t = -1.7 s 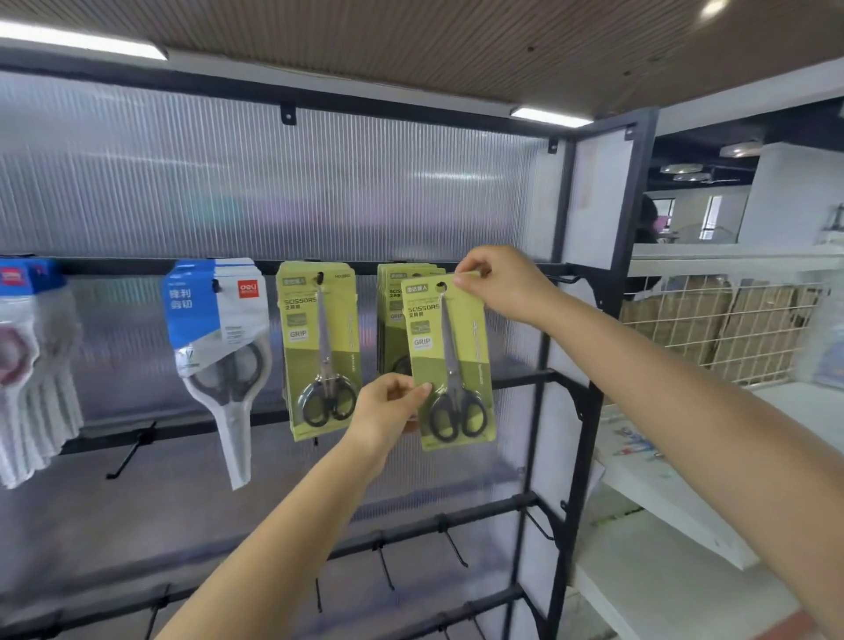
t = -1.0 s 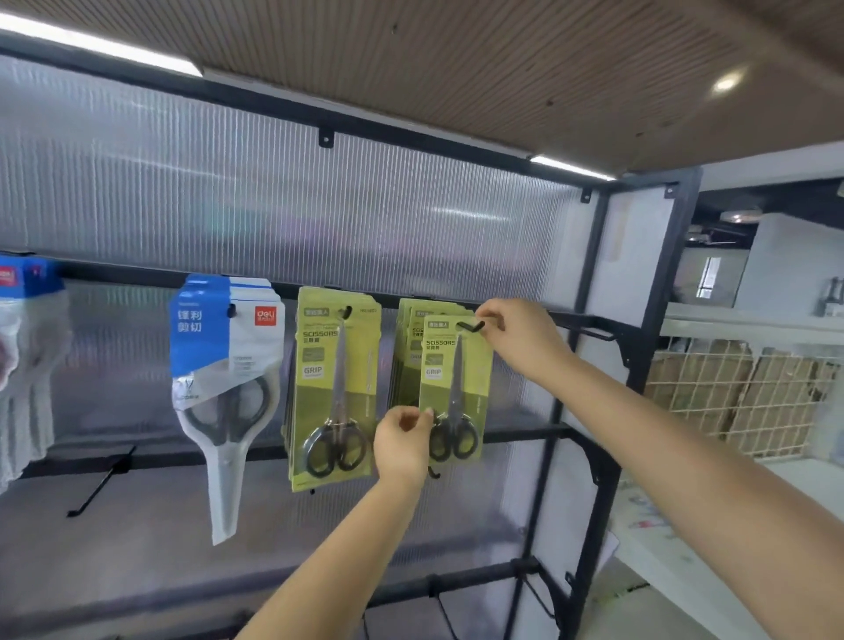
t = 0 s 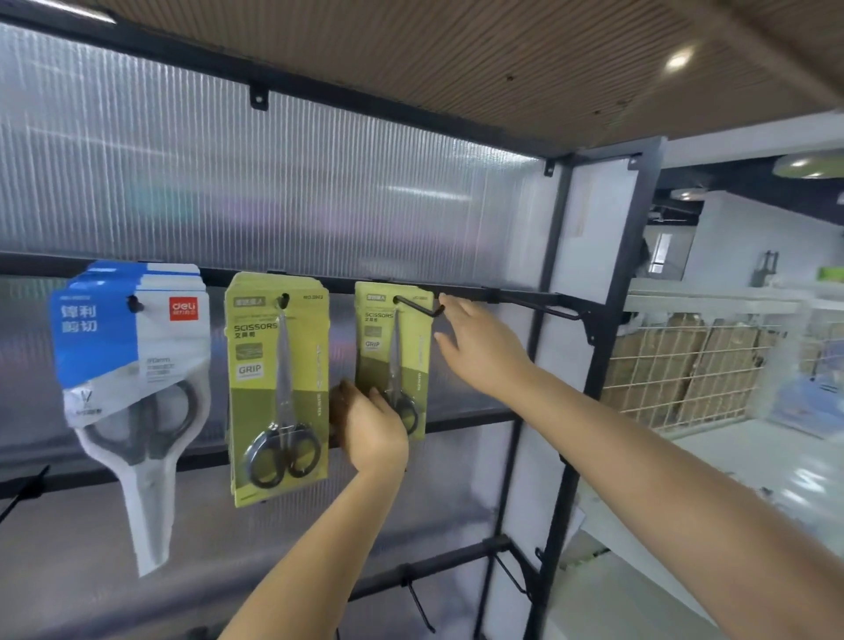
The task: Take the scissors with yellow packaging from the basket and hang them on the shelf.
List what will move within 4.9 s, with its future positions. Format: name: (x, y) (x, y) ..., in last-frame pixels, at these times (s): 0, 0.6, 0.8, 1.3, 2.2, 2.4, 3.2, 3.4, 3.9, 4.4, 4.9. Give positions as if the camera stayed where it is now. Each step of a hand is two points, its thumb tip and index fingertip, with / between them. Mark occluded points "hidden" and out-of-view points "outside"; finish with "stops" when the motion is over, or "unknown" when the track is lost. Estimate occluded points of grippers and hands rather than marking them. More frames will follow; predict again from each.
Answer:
yellow-packaged scissors: hidden hidden hidden hidden outside outside outside outside outside outside (663, 585)
yellow-packaged scissors: hidden hidden hidden hidden outside outside outside outside outside outside (527, 576)
left hand: (366, 388)/(345, 383) (539, 453)/(515, 416) (665, 558)/(634, 535) outside outside outside outside outside outside outside (509, 514)/(517, 529)
right hand: (440, 329)/(442, 288) (616, 437)/(609, 403) (750, 549)/(734, 503) outside outside outside outside outside outside outside (663, 472)/(665, 452)

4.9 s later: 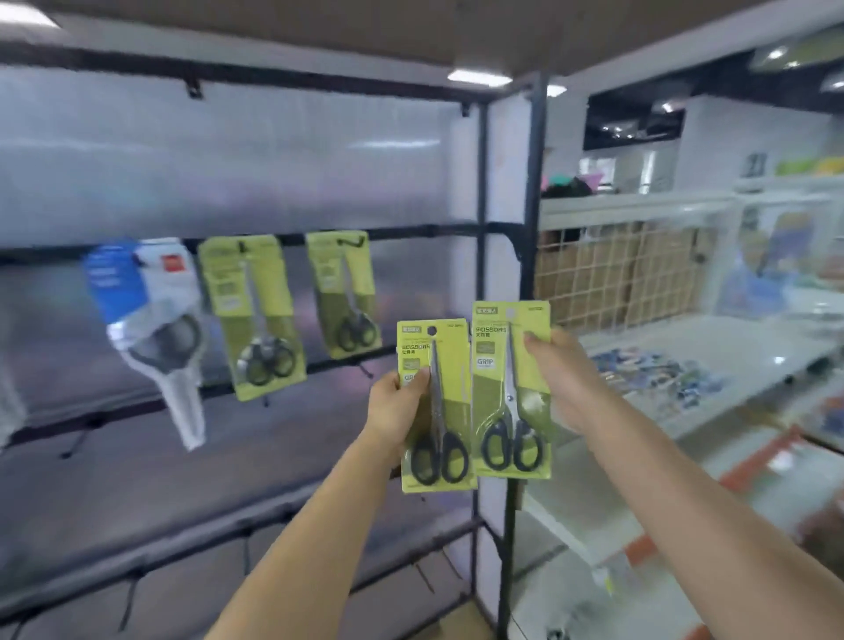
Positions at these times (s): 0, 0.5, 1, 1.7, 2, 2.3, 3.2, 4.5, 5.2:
yellow-packaged scissors: (512, 389) (395, 420) (367, 305) (350, 301) (342, 294) (328, 289) (328, 289) hidden hidden
yellow-packaged scissors: (435, 405) (323, 435) (300, 352) (276, 351) (275, 354) (276, 358) (380, 326) (345, 291) (346, 292)
left hand: (427, 374)/(432, 382) (314, 394)/(320, 404) (294, 315)/(294, 327) (268, 317)/(270, 324) (266, 321)/(270, 326) (268, 324)/(271, 329) (369, 346)/(358, 356) (327, 302)/(331, 316) (400, 333)/(391, 326)
right hand: (525, 328)/(540, 320) (408, 357)/(431, 344) (383, 248)/(402, 239) (370, 256)/(374, 264) (360, 251)/(366, 256) (369, 249)/(381, 241) (388, 251)/(387, 253) (370, 257)/(361, 221) (447, 307)/(448, 287)

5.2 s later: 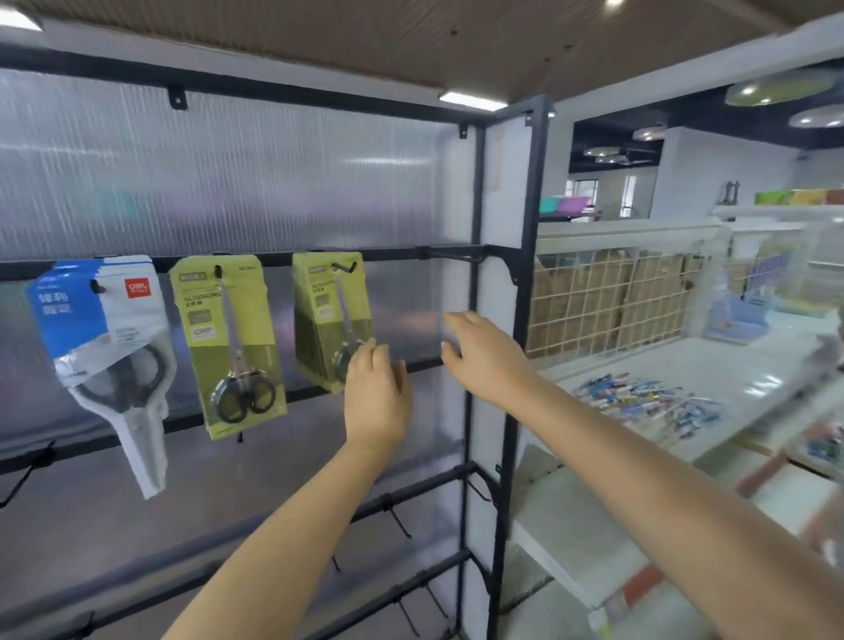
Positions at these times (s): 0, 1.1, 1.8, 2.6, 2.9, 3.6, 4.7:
left hand: (394, 365)/(384, 357) outside outside outside outside outside outside
right hand: (446, 339)/(446, 316) outside outside outside outside outside outside

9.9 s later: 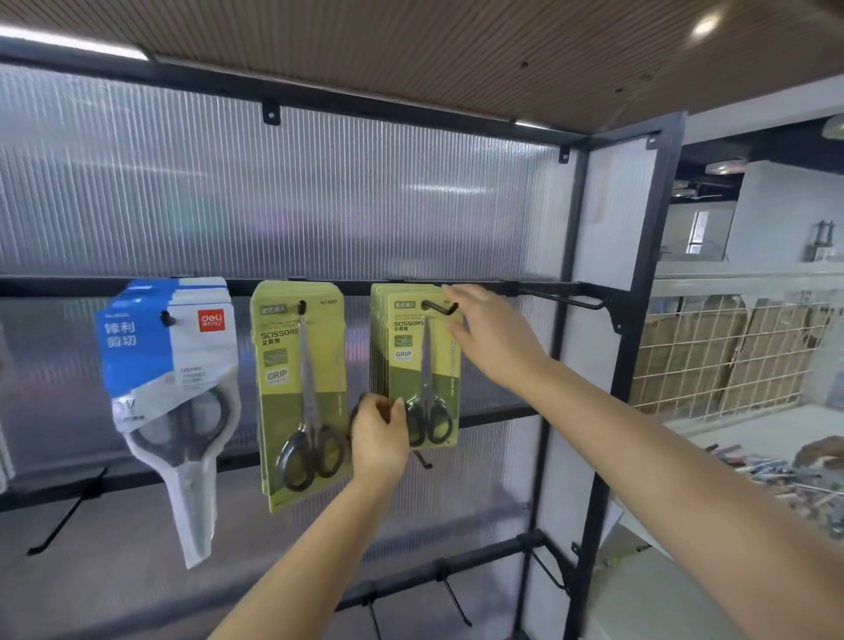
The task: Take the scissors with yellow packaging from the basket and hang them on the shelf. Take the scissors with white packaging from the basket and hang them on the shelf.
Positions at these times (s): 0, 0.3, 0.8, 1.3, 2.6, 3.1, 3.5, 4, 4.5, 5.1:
white-packaged scissors: hidden hidden hidden hidden outside outside outside outside outside (667, 601)
left hand: (396, 395)/(393, 404) (396, 401)/(376, 388) (563, 482)/(535, 456) outside outside outside outside outside outside (663, 563)/(662, 579)
right hand: (450, 316)/(443, 277) (458, 322)/(456, 276) (600, 422)/(600, 379) outside outside outside outside outside outside outside

